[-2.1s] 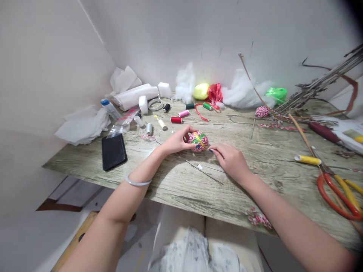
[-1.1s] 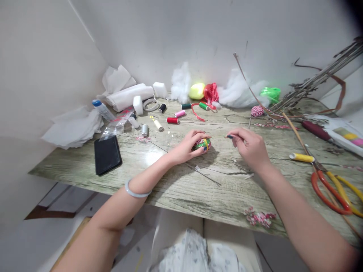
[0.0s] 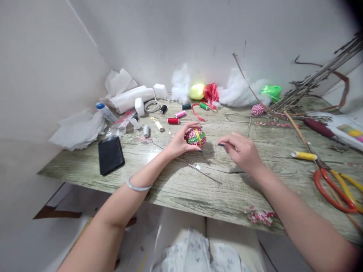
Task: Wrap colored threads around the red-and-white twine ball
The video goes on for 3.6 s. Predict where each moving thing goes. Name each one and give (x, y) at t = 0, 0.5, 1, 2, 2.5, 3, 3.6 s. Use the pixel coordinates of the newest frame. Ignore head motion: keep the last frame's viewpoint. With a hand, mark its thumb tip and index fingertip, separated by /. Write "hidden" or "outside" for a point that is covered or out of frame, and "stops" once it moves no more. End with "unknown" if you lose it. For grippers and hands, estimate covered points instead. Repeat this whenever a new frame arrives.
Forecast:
large red-and-white twine ball with green and yellow bands: (196, 138) (196, 140) (197, 139) (199, 151) (197, 158) (198, 161) (198, 155)
left hand: (203, 151)/(201, 125) (201, 151)/(199, 133) (202, 149)/(202, 136) (201, 159)/(207, 146) (198, 163)/(212, 156) (198, 167)/(213, 160) (200, 161)/(210, 152)
right hand: (223, 143)/(217, 148) (213, 156)/(206, 161) (217, 148)/(211, 153) (234, 132)/(228, 134) (223, 139)/(219, 143) (220, 141)/(217, 146) (228, 137)/(223, 139)

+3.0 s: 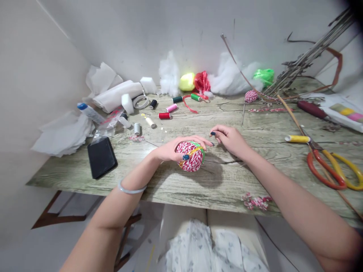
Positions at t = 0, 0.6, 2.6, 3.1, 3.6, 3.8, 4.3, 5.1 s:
large red-and-white twine ball with green and yellow bands: (189, 156) (190, 150) (186, 147) (181, 144) stops
scissors with red and yellow handles: (319, 157) (319, 157) hidden (228, 177) (223, 172) (221, 173) (219, 175) (220, 176)
left hand: (189, 163)/(206, 153) (192, 156)/(203, 145) (188, 147)/(196, 140) (180, 143)/(193, 137) (181, 144)/(194, 138) (181, 143)/(190, 136) (179, 142)/(189, 137) (175, 144)/(192, 136)
right hand: (213, 133)/(210, 138) (221, 128)/(216, 130) unknown

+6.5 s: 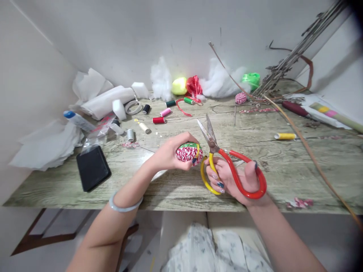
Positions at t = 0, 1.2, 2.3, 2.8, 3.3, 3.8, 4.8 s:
large red-and-white twine ball with green and yellow bands: (189, 153) (189, 155) (186, 163) (185, 164) (184, 166) (187, 159) (185, 162)
scissors with red and yellow handles: (221, 161) (228, 167) (225, 172) (225, 173) (223, 174) (225, 173) (217, 182)
left hand: (192, 164)/(197, 148) (193, 164)/(203, 144) (184, 173)/(203, 152) (185, 172)/(204, 158) (182, 173)/(199, 159) (189, 164)/(203, 154) (183, 172)/(198, 154)
right hand: (255, 161)/(209, 168) (264, 170)/(210, 173) (264, 174)/(208, 183) (268, 174)/(207, 185) (263, 175)/(208, 190) (262, 178)/(207, 183) (225, 200)/(205, 184)

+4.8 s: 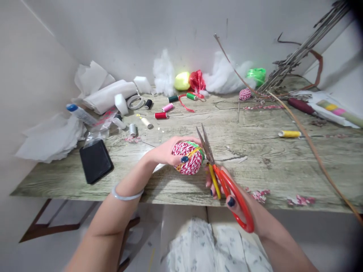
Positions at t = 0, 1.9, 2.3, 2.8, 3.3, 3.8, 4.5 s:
large red-and-white twine ball with green and yellow bands: (188, 157) (166, 126) (166, 126) (164, 125) (183, 135) (197, 144) (199, 147)
scissors with red and yellow handles: (218, 178) hidden (343, 158) stops
left hand: (185, 166)/(200, 149) (154, 120)/(176, 114) (153, 120)/(176, 114) (150, 118)/(174, 114) (175, 132)/(191, 127) (202, 161)/(205, 129) (202, 158)/(205, 132)

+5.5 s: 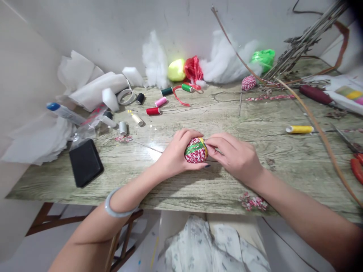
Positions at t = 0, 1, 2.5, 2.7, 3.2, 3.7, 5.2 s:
large red-and-white twine ball with green and yellow bands: (196, 151) (195, 164) (197, 168) (196, 162) (189, 142) (187, 139) (188, 142)
left hand: (209, 167)/(204, 138) (194, 157)/(206, 153) (196, 172)/(205, 159) (194, 166)/(206, 151) (188, 148)/(191, 129) (186, 143)/(188, 127) (188, 148)/(191, 129)
right hand: (210, 147)/(205, 146) (208, 159)/(200, 158) (216, 156)/(209, 154) (222, 144)/(216, 142) (235, 121)/(230, 114) (282, 95)/(278, 95) (276, 102)/(275, 107)

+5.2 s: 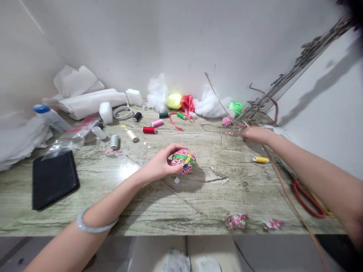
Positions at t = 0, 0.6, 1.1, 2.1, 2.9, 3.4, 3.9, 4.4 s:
right hand: (246, 138)/(246, 141) (249, 174)/(252, 179) (243, 152)/(241, 153) (245, 153)/(247, 155) (238, 150)/(239, 145) (241, 152)/(243, 151) (249, 157)/(246, 158) (252, 168)/(247, 168)

